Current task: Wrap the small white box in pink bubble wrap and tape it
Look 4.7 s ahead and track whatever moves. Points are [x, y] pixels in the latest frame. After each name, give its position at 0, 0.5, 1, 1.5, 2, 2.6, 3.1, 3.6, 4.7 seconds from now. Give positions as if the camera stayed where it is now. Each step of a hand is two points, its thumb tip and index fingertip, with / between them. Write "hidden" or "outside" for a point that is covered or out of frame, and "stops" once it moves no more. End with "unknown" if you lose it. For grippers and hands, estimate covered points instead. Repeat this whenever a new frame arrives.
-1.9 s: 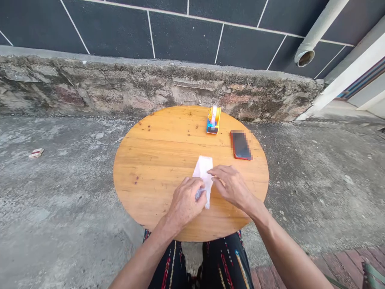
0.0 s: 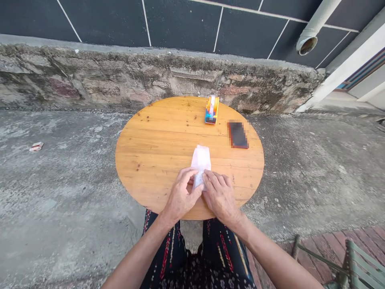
left hand: [198, 183]/[199, 172] [191, 177]/[197, 167] [189, 183]/[206, 171] [193, 187]/[206, 172] [196, 190]/[207, 172] [195, 182]/[201, 165] [197, 185]/[200, 166] [195, 183]/[200, 171] [194, 167]/[192, 170]

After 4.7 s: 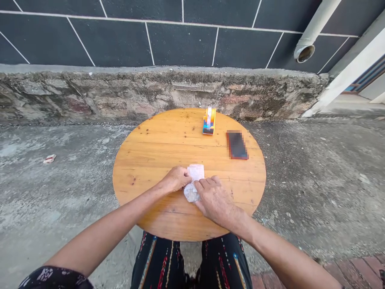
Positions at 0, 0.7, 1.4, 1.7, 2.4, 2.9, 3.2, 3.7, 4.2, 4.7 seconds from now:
small white box in pink bubble wrap: [193, 185] [193, 184] [193, 178] [193, 176] [193, 187] [196, 189] [195, 186] [194, 184] stops
left hand: [190, 181]/[187, 184] [190, 180]/[182, 182] [189, 183]/[188, 168] [188, 175]/[193, 169] [189, 182]/[194, 183] [189, 193]/[195, 187] stops
right hand: [197, 198]/[196, 190] [196, 195]/[197, 187] [193, 184]/[189, 168] [194, 176]/[196, 168] [194, 184]/[195, 177] [195, 188]/[198, 175] [211, 173]/[208, 173] [206, 165]/[200, 167] [203, 166]/[200, 170] [203, 165]/[199, 167]

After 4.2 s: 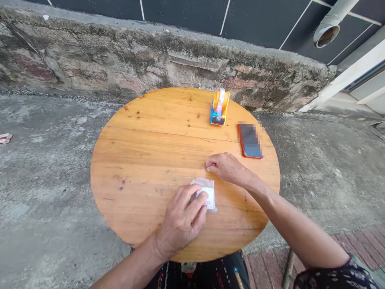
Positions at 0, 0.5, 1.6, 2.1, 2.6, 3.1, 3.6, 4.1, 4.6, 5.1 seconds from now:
small white box in pink bubble wrap: [206, 194] [205, 195] [205, 196] [205, 196] [207, 198] [209, 200] [207, 201] [203, 204] [207, 199] [209, 198]
piece of clear tape: [206, 169] [207, 169] [205, 173] [203, 171] [201, 170] [201, 180] hidden hidden hidden hidden
right hand: [212, 167]/[209, 171] [213, 165]/[209, 168] [208, 168]/[209, 170] [209, 170]/[206, 172] [210, 169]/[199, 165] [209, 180]/[201, 177] [206, 188]/[202, 184] [210, 196]/[196, 184] [233, 192]/[220, 179] [226, 195]/[213, 180]

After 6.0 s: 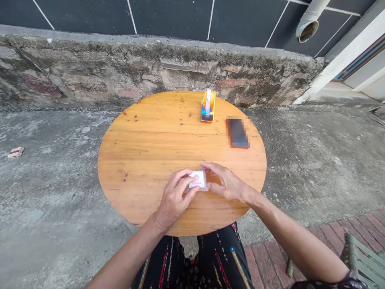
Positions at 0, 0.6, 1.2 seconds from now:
left hand: [195, 187]/[196, 180] [196, 187]/[193, 170] [192, 186]/[189, 168]
right hand: [209, 183]/[199, 165] [201, 188]/[197, 169] [205, 192]/[206, 167]

